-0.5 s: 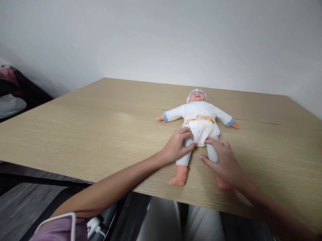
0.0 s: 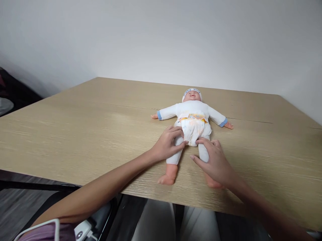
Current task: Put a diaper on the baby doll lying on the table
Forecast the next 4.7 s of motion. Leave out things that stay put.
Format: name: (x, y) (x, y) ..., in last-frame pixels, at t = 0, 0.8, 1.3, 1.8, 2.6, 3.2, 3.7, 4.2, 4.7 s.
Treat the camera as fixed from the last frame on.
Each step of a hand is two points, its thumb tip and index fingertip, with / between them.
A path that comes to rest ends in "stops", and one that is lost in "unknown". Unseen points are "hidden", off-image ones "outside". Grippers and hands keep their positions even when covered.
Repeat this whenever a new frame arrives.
left hand: (187, 142)/(183, 144) (188, 143)/(183, 134) (187, 141)/(183, 133) (190, 142)/(186, 140) (189, 142)/(184, 137) (187, 141)/(180, 133) (189, 139)/(183, 141) unknown
right hand: (194, 155)/(194, 144) (199, 147)/(197, 142) (198, 151)/(195, 144) (198, 148)/(197, 143) (198, 143)/(203, 139) (200, 141)/(205, 142) (201, 141)/(204, 143) (197, 143)/(200, 144) (201, 142)/(202, 143)

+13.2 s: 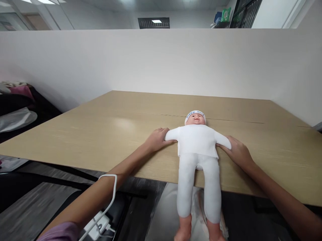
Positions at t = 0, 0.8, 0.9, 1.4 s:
baby doll in white outfit: (198, 153) (195, 124) stops
left hand: (176, 141)/(169, 137) (172, 120)/(169, 115) stops
right hand: (219, 144)/(222, 141) (215, 123)/(217, 119) (215, 123)/(217, 119) (216, 122)/(217, 116)

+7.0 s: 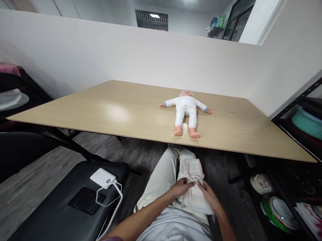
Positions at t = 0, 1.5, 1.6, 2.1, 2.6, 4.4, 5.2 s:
white diaper with orange print: (193, 184) (177, 153) (179, 143) (178, 149) (180, 142) (185, 120) (185, 121)
left hand: (198, 180)/(193, 184) (163, 148)/(168, 144) (166, 131)/(172, 125) (180, 131)/(194, 130) (190, 116)/(197, 115) (175, 119)/(180, 114) (174, 123)/(178, 123)
right hand: (199, 180)/(196, 184) (179, 151)/(179, 137) (179, 150)/(178, 137) (178, 151)/(176, 139) (180, 150)/(178, 137) (200, 120)/(194, 120) (199, 122)/(193, 122)

